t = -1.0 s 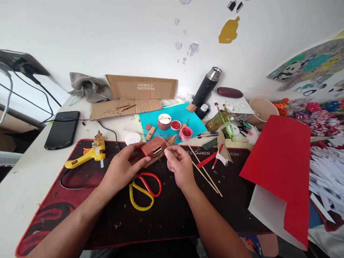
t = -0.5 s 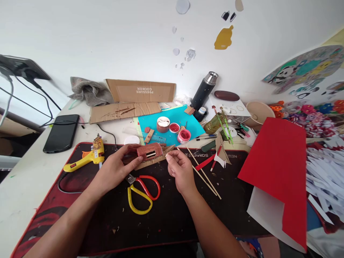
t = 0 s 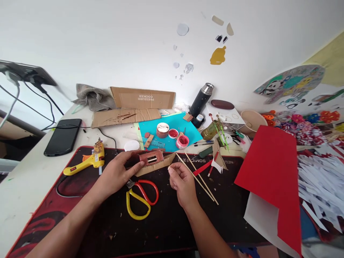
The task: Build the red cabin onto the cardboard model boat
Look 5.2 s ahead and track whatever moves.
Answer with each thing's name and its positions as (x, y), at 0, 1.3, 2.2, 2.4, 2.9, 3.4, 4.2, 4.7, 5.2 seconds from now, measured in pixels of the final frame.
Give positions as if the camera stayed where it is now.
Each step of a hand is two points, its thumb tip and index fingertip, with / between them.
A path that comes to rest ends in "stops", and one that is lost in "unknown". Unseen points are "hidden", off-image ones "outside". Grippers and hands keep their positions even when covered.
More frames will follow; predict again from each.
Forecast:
cardboard model boat with red cabin: (152, 161) (158, 168) (154, 162) stops
tiny white craft piece: (169, 168) (168, 170) (168, 172) (167, 171) (166, 172) (166, 172) (158, 187) stops
left hand: (145, 161)/(142, 154) (154, 181)/(158, 170) (149, 166)/(148, 149) (150, 178)/(151, 152) (151, 178)/(152, 153) (143, 165)/(147, 163) (154, 187)/(159, 186) (151, 188)/(155, 188) (143, 191)/(150, 190)
right hand: (169, 167)/(169, 170) (168, 170)/(169, 173) (169, 171)/(168, 174) (168, 171)/(168, 174) (167, 172)/(167, 175) (167, 172)/(168, 175) (157, 187)/(160, 187) (154, 186)/(156, 188) (146, 190)/(150, 192)

